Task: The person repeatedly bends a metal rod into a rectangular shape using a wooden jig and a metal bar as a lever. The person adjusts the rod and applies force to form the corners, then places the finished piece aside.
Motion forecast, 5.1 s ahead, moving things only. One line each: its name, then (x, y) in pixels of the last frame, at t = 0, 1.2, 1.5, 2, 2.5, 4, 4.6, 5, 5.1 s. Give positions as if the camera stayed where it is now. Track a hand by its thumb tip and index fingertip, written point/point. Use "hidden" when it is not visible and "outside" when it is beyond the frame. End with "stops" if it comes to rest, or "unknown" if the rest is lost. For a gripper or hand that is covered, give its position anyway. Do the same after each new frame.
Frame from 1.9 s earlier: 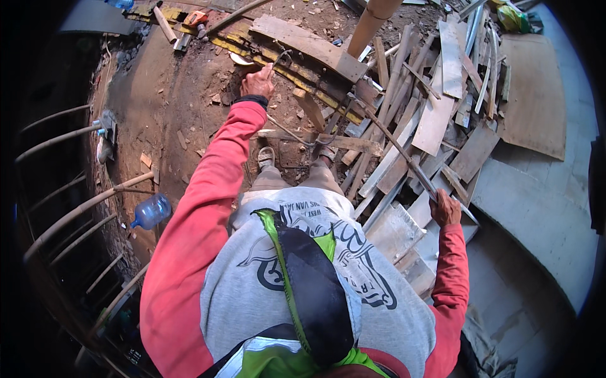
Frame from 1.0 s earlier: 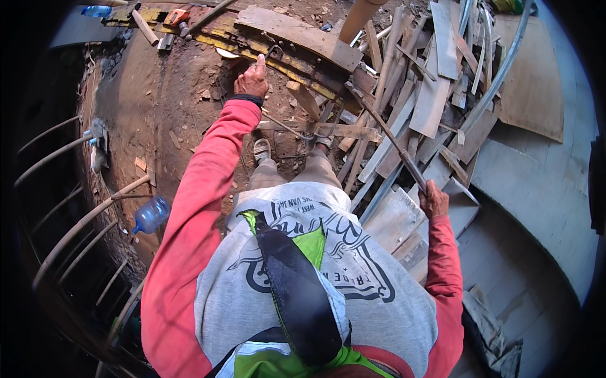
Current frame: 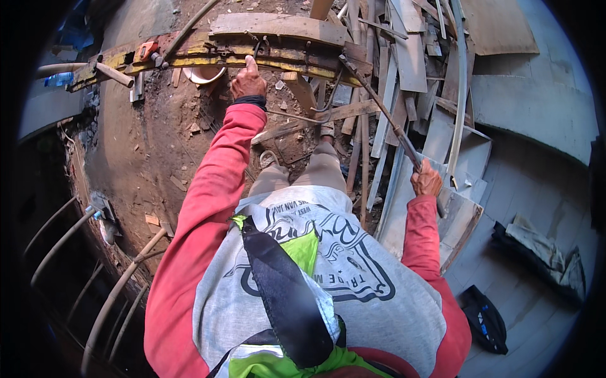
rectangular bent metal rod: (295, 80) (296, 77) (294, 75) (305, 71) (433, 56) (342, 90) (334, 120) (330, 115) (328, 112)
long metal lever bar: (398, 131) (404, 123) (388, 115) (382, 99) (496, 49) (455, 96) (432, 91) (420, 79) (409, 81)
left hand: (252, 71)/(248, 57) (253, 68)/(244, 55) (241, 91)/(243, 87) (277, 76)/(273, 69) outside (259, 66)/(282, 54) (267, 105)/(280, 92) (272, 98)/(282, 86) (269, 93)/(277, 83)
right hand: (419, 172)/(424, 165) (428, 158)/(431, 153) (407, 159)/(413, 159) (382, 158)/(392, 163) (440, 122)/(452, 112) (424, 105)/(414, 91) (393, 103)/(395, 103) (381, 100)/(385, 103) (375, 99)/(378, 103)

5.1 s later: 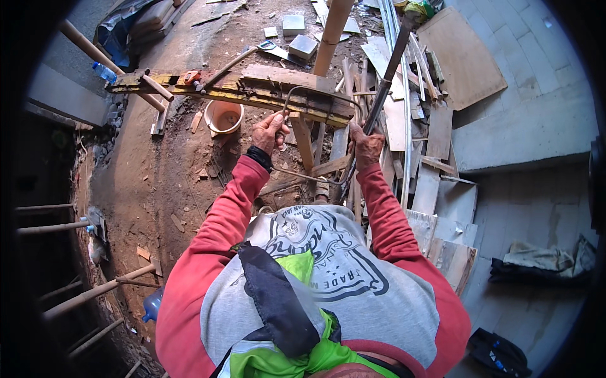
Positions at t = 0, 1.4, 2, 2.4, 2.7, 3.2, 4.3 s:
rectangular bent metal rod: (319, 135) (305, 136) (316, 126) (312, 124) (308, 126) (305, 121) (302, 130)
long metal lever bar: (376, 109) (360, 124) (364, 113) (358, 107) (352, 114) (350, 108) (390, 130)
left hand: (279, 116)/(285, 113) (270, 129)/(271, 125) (275, 127)/(276, 125) (278, 128)/(278, 125) (276, 125)/(276, 125) (274, 121)/(274, 123) (271, 128)/(271, 129)
right hand: (353, 124)/(356, 129) (338, 131)/(339, 138) (346, 117)/(348, 121) (343, 111)/(346, 115) (338, 115)/(342, 120) (336, 110)/(339, 114) (412, 159)/(421, 161)

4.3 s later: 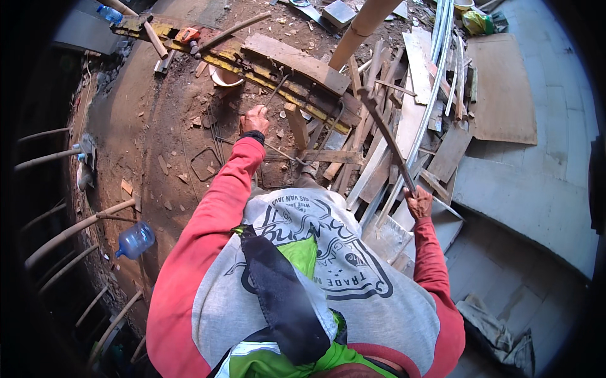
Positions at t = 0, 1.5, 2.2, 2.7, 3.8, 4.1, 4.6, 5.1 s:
rectangular bent metal rod: (298, 119) (297, 118) (300, 116) (299, 115) (315, 119) (315, 120) stops
long metal lever bar: (394, 148) (380, 177) (384, 174) (381, 148) (377, 114) (362, 131) (344, 145) (350, 140)
left hand: (265, 109)/(265, 109) (268, 110)/(266, 108) (259, 112)/(264, 115) (258, 130)/(261, 132) (273, 134)/(276, 132) (270, 133)/(278, 135) (267, 130)/(276, 137) (272, 135)/(280, 141)
right hand: (404, 189)/(413, 193) (393, 205)/(397, 205) (395, 205)/(399, 201) (378, 187)/(383, 189) (344, 149)/(348, 147) (338, 144)/(345, 139) (331, 137)/(331, 142) (335, 136)/(335, 143)

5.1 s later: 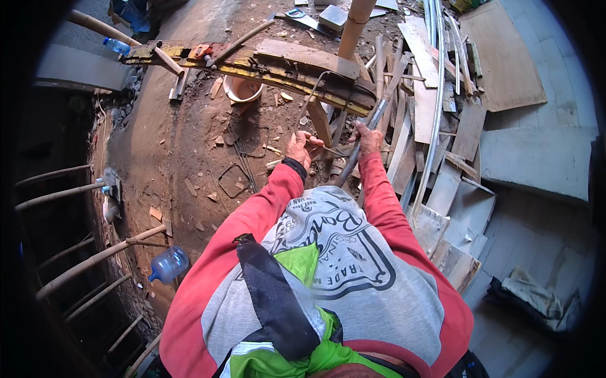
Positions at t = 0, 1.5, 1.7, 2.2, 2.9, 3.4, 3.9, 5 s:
rectangular bent metal rod: (337, 113) (321, 102) (320, 102) (318, 103) (316, 102) (348, 71) (383, 106) (325, 93)
long metal lever bar: (372, 123) (368, 130) (363, 133) (362, 135) (362, 136) (396, 126) (407, 115) (374, 118)
left hand: (298, 130)/(306, 135) (288, 78)/(291, 74) (289, 76)/(290, 75) (289, 79)/(289, 80) (288, 79)/(290, 68) (303, 68)/(310, 55) (365, 98)/(384, 89) (295, 84)/(296, 89)
right hand: (357, 122)/(359, 129) (350, 128)/(350, 129) (349, 128)/(348, 131) (348, 126)/(348, 132) (350, 125)/(347, 131) (403, 97)/(400, 99) (395, 104)/(395, 107) (360, 115)/(365, 118)

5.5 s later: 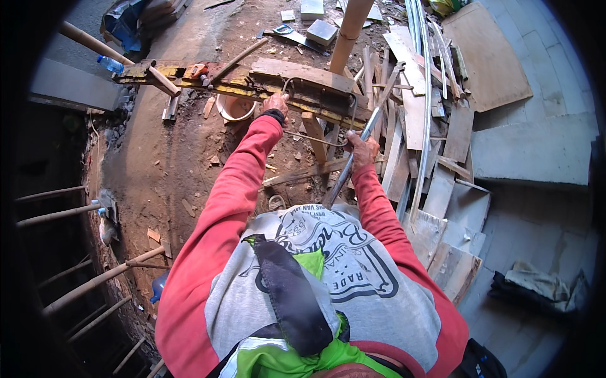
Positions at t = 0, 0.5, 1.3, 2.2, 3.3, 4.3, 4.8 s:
rectangular bent metal rod: (319, 112) (319, 116) (317, 114) (310, 123) (308, 117) (316, 118) (319, 118)
long metal lever bar: (366, 133) (365, 138) (365, 139) (367, 136) (345, 140) (354, 141) (363, 138)
left hand: (285, 97)/(283, 99) (283, 105)/(282, 88) (287, 100)/(287, 91) (290, 64)/(297, 75) (283, 107)/(281, 96) (289, 107)/(288, 96) (290, 104)/(288, 93)
right hand: (350, 133)/(355, 134) (349, 137)/(354, 138) (350, 136)/(354, 138) (352, 132)/(353, 132) (329, 137)/(331, 139) (339, 140)/(338, 143) (346, 137)/(351, 138)

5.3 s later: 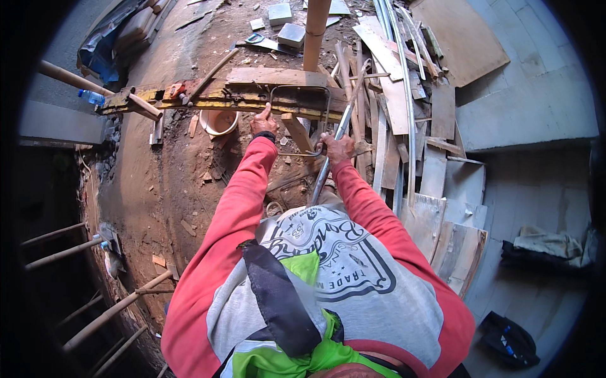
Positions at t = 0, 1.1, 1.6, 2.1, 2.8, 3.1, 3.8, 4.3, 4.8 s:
rectangular bent metal rod: (297, 120) (296, 118) (303, 85) (308, 95) (306, 120) (303, 120) stops
long metal lever bar: (339, 133) (340, 135) (350, 120) (363, 118) (352, 123) (347, 121) (343, 128) stops
left hand: (273, 114)/(270, 104) (270, 106)/(273, 99) (264, 70)/(272, 60) (268, 76)/(274, 84) (273, 111)/(277, 112) (273, 108)/(271, 108) (274, 115)/(275, 115) stops
right hand: (323, 134)/(326, 138) (325, 132)/(328, 134) (342, 105)/(339, 111) (349, 110)/(352, 115) (335, 124)/(343, 123) (332, 121)/(338, 121) (328, 124)/(335, 127) stops

